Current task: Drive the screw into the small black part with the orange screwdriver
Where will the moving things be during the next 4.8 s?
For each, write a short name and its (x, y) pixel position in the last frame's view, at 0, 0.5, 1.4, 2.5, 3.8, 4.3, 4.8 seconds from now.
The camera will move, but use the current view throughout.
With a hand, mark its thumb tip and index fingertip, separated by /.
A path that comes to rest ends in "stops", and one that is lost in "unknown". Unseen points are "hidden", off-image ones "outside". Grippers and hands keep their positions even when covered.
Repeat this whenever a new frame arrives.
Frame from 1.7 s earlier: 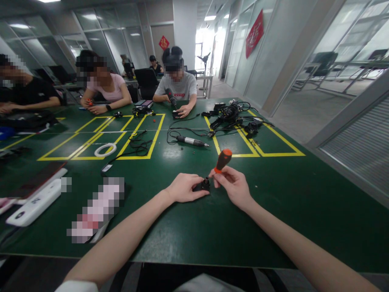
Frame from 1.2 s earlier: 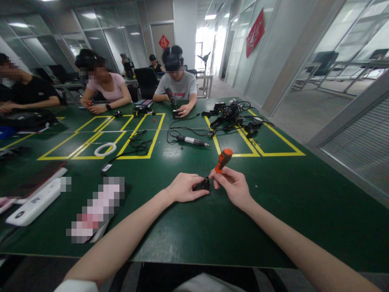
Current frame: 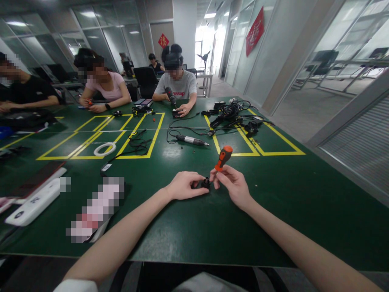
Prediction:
left hand: (209, 193)/(204, 186) (209, 194)/(198, 190) (209, 195)/(200, 190) (209, 194)/(198, 191) (209, 196)/(200, 190) (210, 195)/(195, 191) (209, 194)/(190, 189)
right hand: (216, 173)/(213, 176) (216, 172)/(214, 174) (218, 169)/(213, 174) (214, 173)/(211, 173) (214, 172)/(216, 176) (215, 169)/(217, 172) (219, 166)/(217, 170)

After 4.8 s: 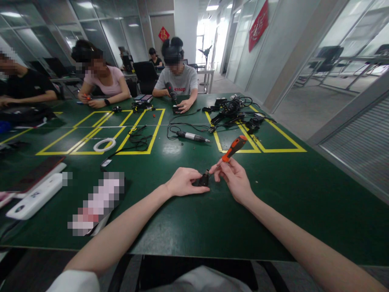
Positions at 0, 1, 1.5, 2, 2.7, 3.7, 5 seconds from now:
orange and black screwdriver: (226, 157) (234, 156) (235, 157) (236, 156) (227, 165) (220, 168) (222, 163)
small black plastic part: (202, 180) (207, 176) (207, 172) (207, 179) (205, 184) (203, 182) (203, 181)
left hand: (209, 190)/(191, 185) (208, 181)/(202, 186) (208, 175)/(199, 183) (213, 187)/(210, 182) (213, 194)/(206, 188) (209, 190)/(205, 182) (210, 191)/(202, 184)
right hand: (220, 162)/(218, 166) (221, 161)/(220, 173) (219, 162)/(220, 172) (218, 164)/(223, 177) (214, 173)/(219, 184) (210, 174)/(212, 187) (211, 171)/(212, 166)

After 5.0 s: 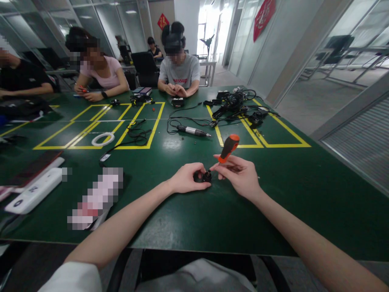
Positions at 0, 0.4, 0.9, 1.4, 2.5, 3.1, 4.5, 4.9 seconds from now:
right hand: (212, 166)/(212, 161) (215, 168)/(217, 171) (216, 168)/(218, 169) (217, 166)/(216, 168) (215, 166)/(215, 162) (217, 166)/(214, 165) (215, 169)/(217, 169) (216, 169)/(217, 167)

